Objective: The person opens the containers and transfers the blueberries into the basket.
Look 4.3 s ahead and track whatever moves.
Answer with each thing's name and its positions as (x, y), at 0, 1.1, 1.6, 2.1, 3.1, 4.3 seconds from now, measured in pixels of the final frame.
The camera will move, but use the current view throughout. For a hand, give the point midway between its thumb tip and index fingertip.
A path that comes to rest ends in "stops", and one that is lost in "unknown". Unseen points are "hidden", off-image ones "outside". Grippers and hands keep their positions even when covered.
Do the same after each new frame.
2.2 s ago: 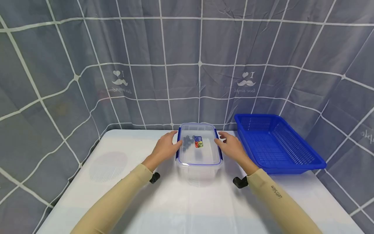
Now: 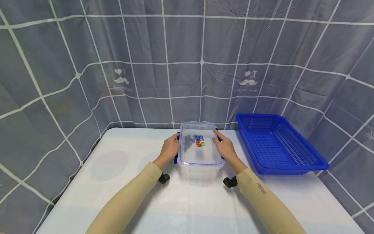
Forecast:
clear plastic lid with blue rim and sticker: (200, 143) (200, 143) (200, 143) (200, 143) (201, 140) (187, 130)
left hand: (176, 135) (182, 133) (182, 134) (182, 135) (182, 135) (169, 124)
right hand: (212, 133) (219, 137) (214, 136) (215, 136) (215, 132) (203, 119)

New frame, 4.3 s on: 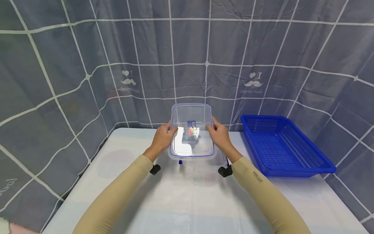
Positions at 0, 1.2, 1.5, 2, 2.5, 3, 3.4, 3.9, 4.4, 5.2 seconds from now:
clear plastic lid with blue rim and sticker: (192, 130) (155, 134) (152, 140) (147, 145) (147, 148) (147, 152) stops
left hand: (174, 124) (139, 134) (137, 140) (133, 145) (131, 148) (131, 146) (136, 141) (152, 137) (168, 133) (185, 134)
right hand: (208, 120) (170, 126) (166, 130) (162, 140) (160, 146) (161, 150) (159, 144) (164, 138) (173, 132) (188, 129)

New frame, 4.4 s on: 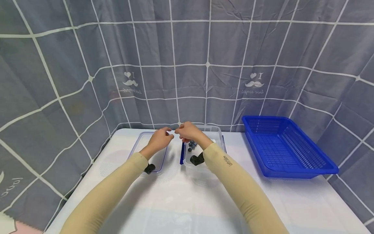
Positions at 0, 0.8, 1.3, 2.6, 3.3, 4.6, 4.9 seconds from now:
blueberry: (190, 150) (190, 150) (190, 150) (190, 150) (190, 150) (190, 147) (191, 142)
left hand: (169, 133) (186, 134) stops
right hand: (174, 133) (189, 129) (194, 129) (188, 147) (188, 150) (189, 148) (190, 142)

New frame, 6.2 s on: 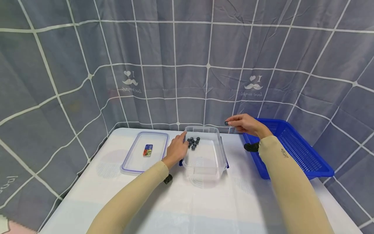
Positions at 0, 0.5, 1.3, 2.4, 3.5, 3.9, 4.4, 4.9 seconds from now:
blueberry: (226, 123) (244, 124) (262, 135) hidden hidden hidden hidden hidden
right hand: (225, 122) (244, 123) (261, 135) (235, 122) (201, 126) (195, 129) (192, 135) (191, 142)

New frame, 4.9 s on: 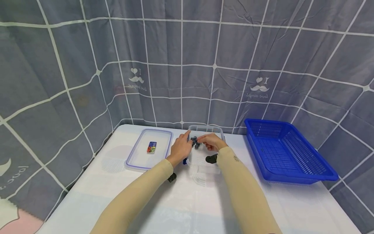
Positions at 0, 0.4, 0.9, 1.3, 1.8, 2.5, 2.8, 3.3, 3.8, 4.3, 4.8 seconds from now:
blueberry: (196, 148) (196, 148) (196, 148) (196, 148) (196, 148) (195, 144) (195, 139) (201, 129) (221, 123) (246, 123) (260, 132)
right hand: (195, 141) (195, 145) (195, 145) (195, 146) (194, 147) (193, 144) (193, 139) (200, 129) (220, 123) (246, 123) (261, 132)

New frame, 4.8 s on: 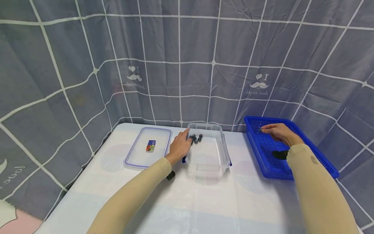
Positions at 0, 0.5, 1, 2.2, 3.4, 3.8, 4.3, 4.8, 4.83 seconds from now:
blueberry: (260, 130) (266, 139) hidden hidden hidden hidden hidden hidden hidden
right hand: (261, 130) (265, 139) (260, 133) (210, 125) (195, 132) (197, 135) (197, 138) stops

